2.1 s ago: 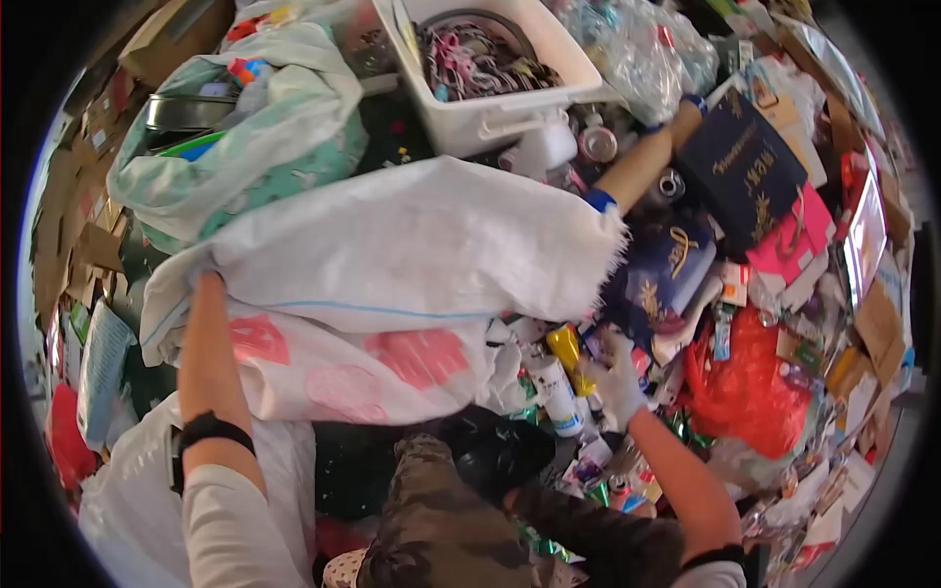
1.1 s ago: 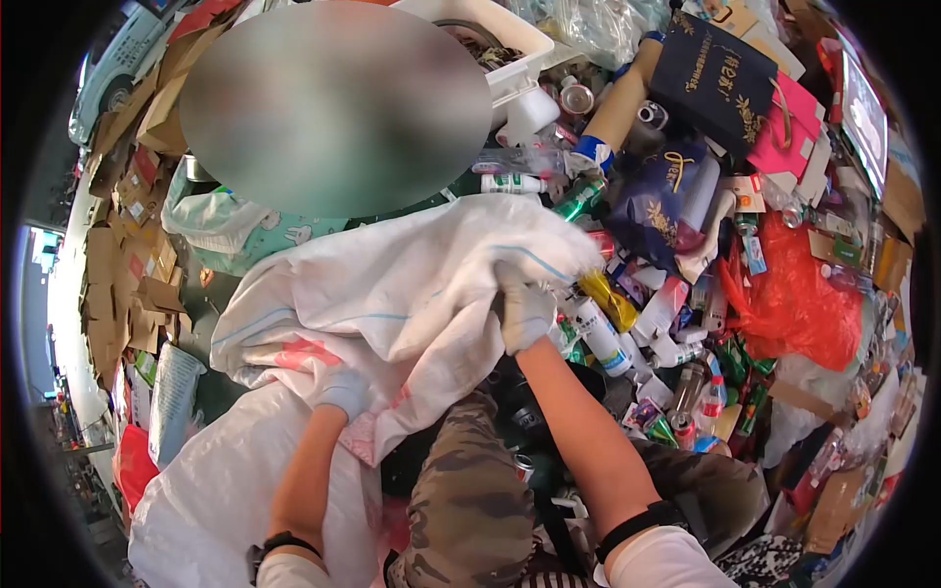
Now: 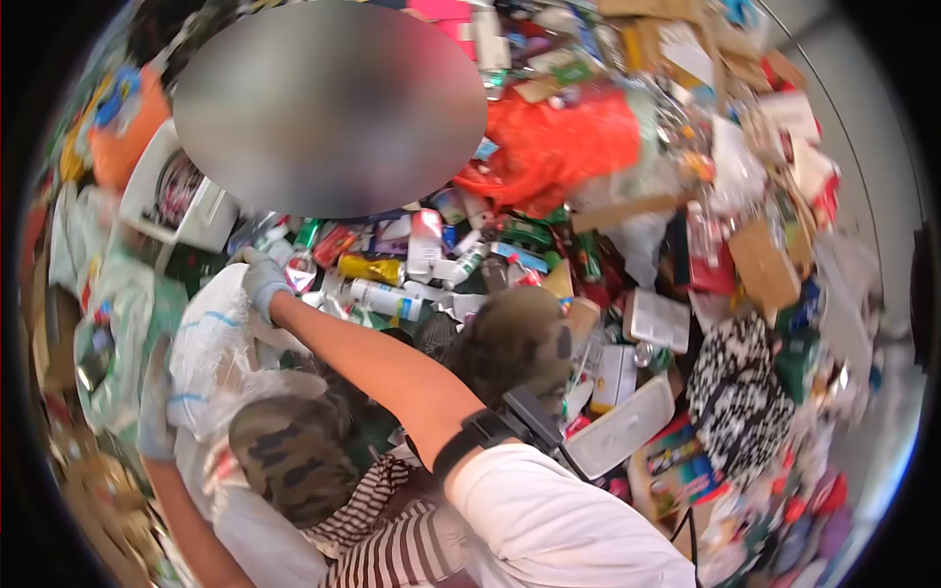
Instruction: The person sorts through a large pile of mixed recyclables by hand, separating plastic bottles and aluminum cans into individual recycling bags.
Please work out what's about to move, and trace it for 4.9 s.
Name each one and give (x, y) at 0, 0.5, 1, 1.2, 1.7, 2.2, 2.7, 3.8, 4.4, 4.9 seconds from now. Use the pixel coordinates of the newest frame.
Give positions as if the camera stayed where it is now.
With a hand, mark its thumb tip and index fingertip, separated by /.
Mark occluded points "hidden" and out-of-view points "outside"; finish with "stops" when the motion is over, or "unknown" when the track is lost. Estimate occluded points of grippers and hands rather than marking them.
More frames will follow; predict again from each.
white woven sack with red print: (221, 360) (238, 356) (255, 353) (256, 359) (224, 348) (240, 370) (224, 375) (185, 314) (208, 327) (197, 328)
white bottle with blue band: (385, 300) (385, 300) (385, 300) (385, 300) (385, 300) (385, 300) (385, 300) (228, 350) (231, 341) (231, 341)
small white drink bottle: hidden hidden hidden hidden hidden hidden hidden hidden (316, 266) (186, 343)
left hand: (154, 368)/(163, 342) (151, 319)/(146, 301) (133, 347)/(141, 325) (147, 332)/(151, 311) (150, 364)/(110, 337) (179, 301)/(196, 287) (110, 408)/(117, 388) (144, 356)/(150, 336) (146, 394)/(148, 378) (151, 379)/(161, 360)
right hand: (233, 274)/(228, 266) (279, 217)/(279, 211) (271, 364)/(236, 326) (229, 338)/(211, 290) (193, 333)/(198, 308) (216, 314)/(203, 257) (317, 320)/(306, 294) (227, 327)/(203, 312) (338, 281)/(333, 253) (238, 327)/(212, 293)

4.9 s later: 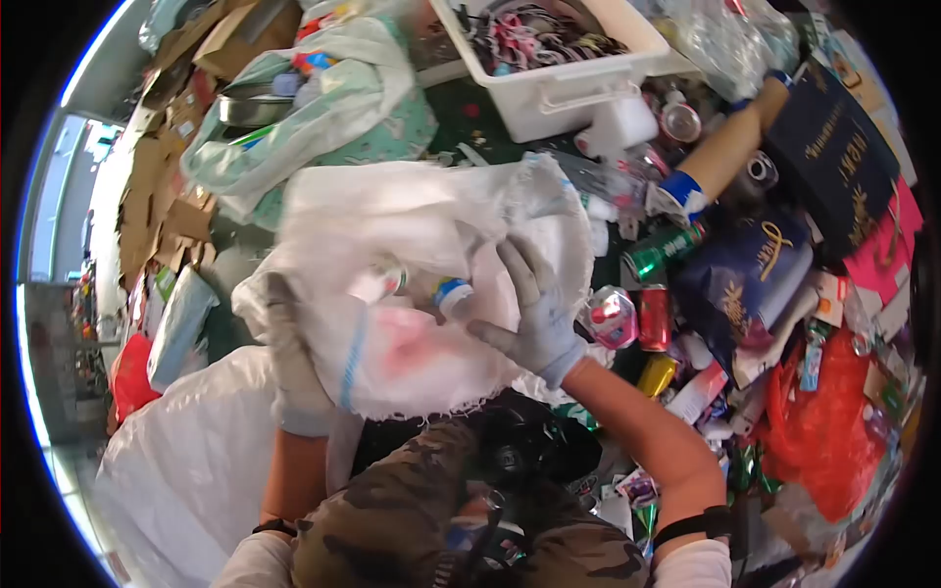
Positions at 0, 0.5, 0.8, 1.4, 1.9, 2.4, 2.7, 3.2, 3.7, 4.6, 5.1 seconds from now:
white woven sack with red print: (419, 279) (389, 277) (401, 332) (389, 293) (394, 270) (389, 275) (376, 271) (381, 269) (402, 268) (380, 272) (396, 272)
white bottle with pink logo: (569, 236) (569, 236) (569, 236) (569, 236) (585, 226) (380, 325) stops
clear bluish water bottle: (595, 179) (595, 179) (595, 179) (595, 179) (595, 179) (573, 165) (587, 173) (411, 272) stops
small white bottle with green label: (595, 207) (595, 207) (595, 207) (595, 207) (595, 207) (595, 207) (595, 207) (595, 207) (595, 207) (408, 273) (392, 361)
small white bottle with red cap: hidden hidden hidden hidden hidden hidden (605, 172) (605, 172) (607, 169) (365, 297) (365, 297)
small white plastic tub: (623, 123) (623, 123) (623, 123) (623, 123) (623, 123) (623, 123) (623, 123) (623, 123) (623, 123) (623, 123) (678, 123)
left hand: (266, 290)/(313, 262) (198, 276)/(163, 248) (273, 224)/(281, 201) (424, 295)/(416, 264) (395, 188)/(365, 162) (313, 218)/(297, 210) (300, 219)/(297, 208) (295, 221)/(292, 208) (340, 245)/(340, 236) (316, 232)/(309, 220) (332, 261)/(327, 247)
right hand: (480, 325)/(490, 249) (392, 181)/(382, 179) (267, 281)/(250, 240) (477, 410)/(463, 366) (570, 263)/(588, 215) (564, 184)/(555, 150) (570, 217)/(579, 173) (538, 239)/(551, 198) (607, 191)/(624, 160) (451, 260)/(457, 207) (638, 179)/(673, 136)

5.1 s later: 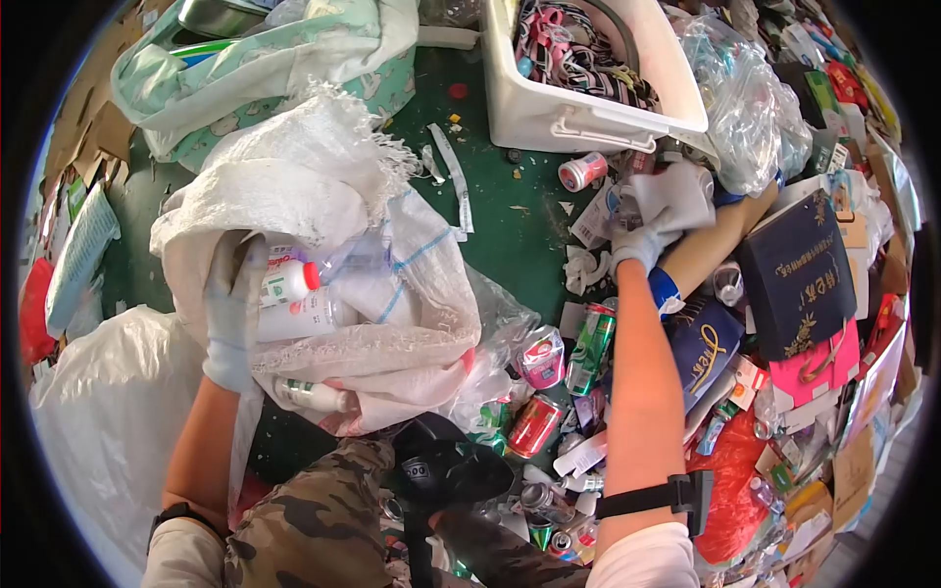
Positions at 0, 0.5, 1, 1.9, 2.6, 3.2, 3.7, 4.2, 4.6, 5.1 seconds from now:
white woven sack with red print: (324, 265) (307, 274) (311, 265) (352, 278) (326, 270) (178, 282) (274, 263) (299, 287) (307, 301) (307, 301)
small white bottle with green label: (316, 395) (317, 395) (324, 401) (349, 294) hidden hidden hidden hidden hidden hidden
small clear bottle with pink label: (625, 206) (484, 253) (376, 326) (376, 326) hidden hidden hidden hidden hidden hidden
small white plastic tub: (676, 196) (603, 241) stops
crumpled clear plastic bag: (497, 323) hidden hidden hidden hidden outside (572, 566) (589, 513) (595, 543) (595, 543)
navy paper gift bag with gold script: (703, 350) (703, 350) (703, 350) (703, 350) (703, 350) (703, 350) (703, 350) (703, 350) (714, 416) (614, 413)
left hand: (256, 255)/(252, 230) (281, 389)/(268, 381) (325, 415)/(327, 386) (241, 337)/(241, 337) (225, 288)/(233, 291) unknown
right hand: (613, 232)/(666, 206) (473, 284)/(544, 231) (442, 268)/(454, 243) (496, 272)/(505, 252) (438, 321)/(441, 289) unknown

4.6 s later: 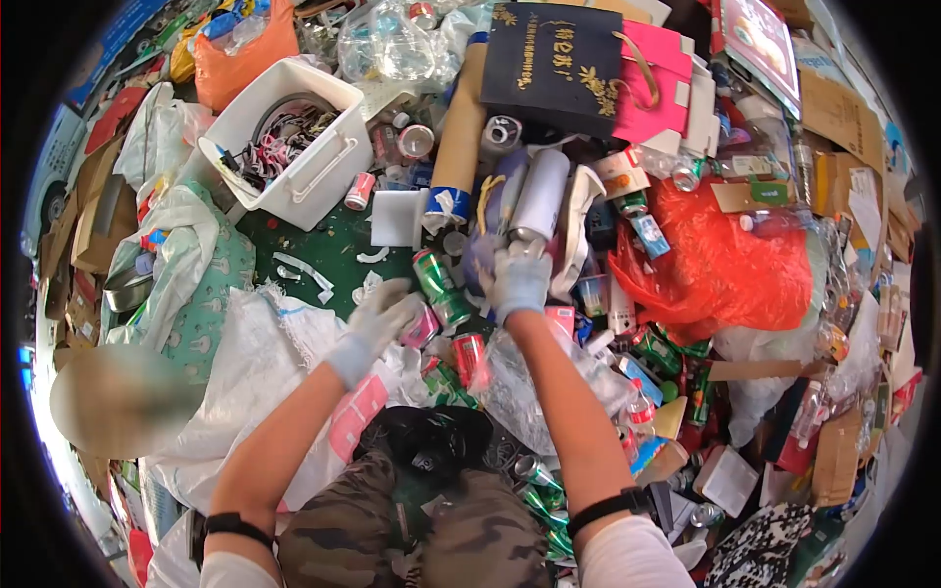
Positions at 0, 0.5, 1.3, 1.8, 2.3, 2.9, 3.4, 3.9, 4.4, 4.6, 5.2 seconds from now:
navy paper gift bag with gold script: (522, 220) (479, 302) (507, 298) (507, 298) (507, 298) (507, 298) (507, 298) (521, 307) (492, 276) (492, 284) (500, 293)
white spray can with green lettering: (504, 191) (504, 191) (549, 289) (491, 299) (135, 249) (125, 317) hidden hidden hidden hidden hidden
lavender metal canister: (540, 198) (540, 198) (540, 334) hidden hidden (296, 230) (128, 271) hidden hidden hidden hidden
translucent pink plastic bowl: hidden (505, 349) (505, 349) (505, 349) (505, 349) (505, 349) (505, 349) (505, 349) (493, 332) (488, 341) (499, 335)
mint green patterned bag: (176, 287) (176, 287) (176, 287) (176, 287) (176, 287) (158, 299) (165, 306) (170, 298) stops
left hand: (415, 307)/(406, 284) (445, 319)/(425, 281) (536, 325)/(539, 265) (515, 331)/(499, 283) (97, 270)/(115, 261) (177, 350)/(177, 349) (131, 365)/(123, 355) (266, 354)/(250, 318) (436, 336)/(423, 325) (442, 354)/(424, 330) (452, 341)/(429, 320)
right hand: (488, 276)/(509, 262) (490, 393)/(491, 371) (556, 361)/(587, 343) (538, 336)/(542, 300) (502, 345)/(521, 306) (310, 249)/(345, 195) (244, 279)/(223, 226) (474, 408)/(491, 377) (491, 402)/(491, 396) (484, 400)/(486, 389) (500, 379)/(501, 372)

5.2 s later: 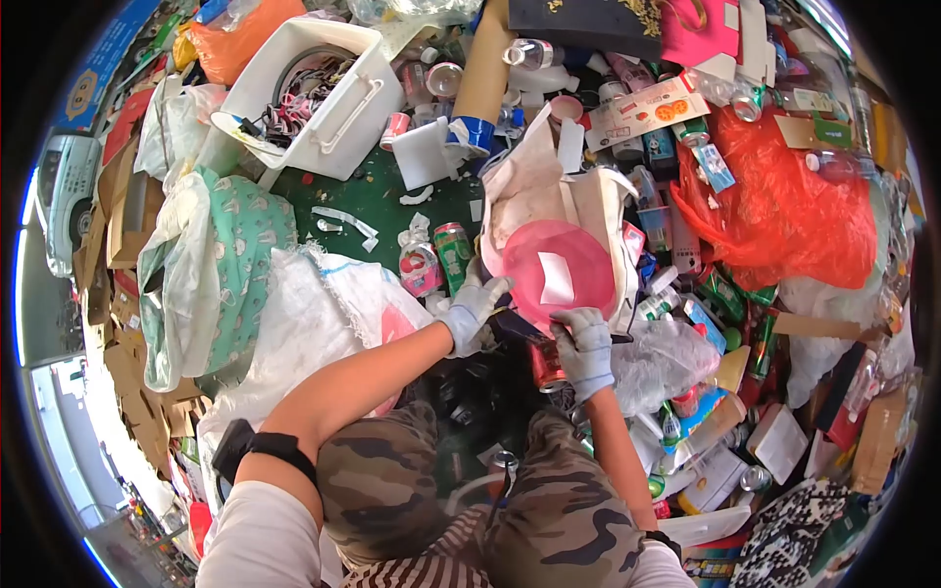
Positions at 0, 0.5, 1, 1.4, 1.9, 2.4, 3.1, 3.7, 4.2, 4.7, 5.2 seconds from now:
navy paper gift bag with gold script: (556, 228) (479, 182) (659, 131) (663, 250) (742, 301) (737, 278) (590, 247) (673, 266) outside hidden hidden
translucent pink plastic bowl: (557, 275) (728, 340) outside outside hidden hidden hidden hidden hidden hidden hidden
clear bottle with lime cap: hidden hidden (541, 579) (541, 579) (541, 579) (541, 579) (541, 579) (541, 579) (541, 579) (547, 575) (620, 582)
left hand: (506, 283)/(481, 260) (445, 251)/(446, 252) (590, 245)/(599, 237) (612, 329)/(612, 327) (668, 412)/(666, 401) (652, 393)/(646, 385) (514, 395)/(521, 332) (623, 418)/(639, 341) (574, 337)/(574, 327) (358, 230)/(381, 210) outside/(699, 575)
right hand: (559, 324)/(561, 316) (738, 431)/(722, 423) outside outside outside outside (631, 410)/(655, 378) (710, 454)/(747, 423) outside (533, 581)/(550, 579) (613, 580)/(625, 565)

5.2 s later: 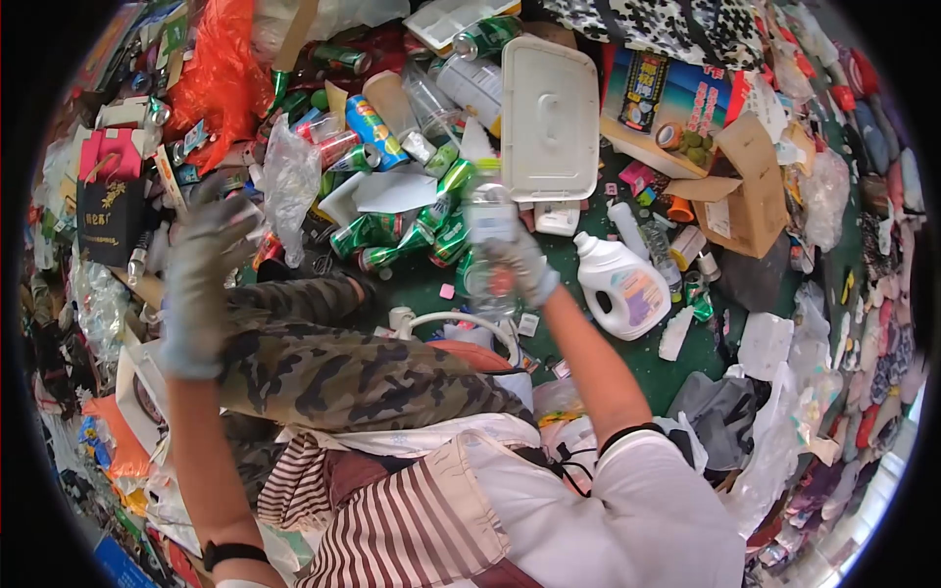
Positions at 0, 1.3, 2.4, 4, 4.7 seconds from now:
white woven sack with red print: (213, 442) (213, 442) (213, 442) (213, 442) (251, 496)
clear bottle with lime cap: (491, 235) (414, 213) (92, 459) (275, 488) (321, 479)
white jug with green label: hidden (502, 214) (130, 411) hidden (342, 506)
white detergent jug with purple label: (622, 287) (622, 287) (602, 245) (282, 480) (202, 393)
left hand: (215, 238)/(225, 199) (405, 136)/(416, 134) (92, 489)/(90, 465) (265, 484)/(265, 496) (291, 467)/(298, 458)
right hand: (484, 247)/(482, 225) (526, 247)/(517, 225) (562, 257)/(590, 245) (289, 461)/(285, 451) (207, 372)/(205, 360)

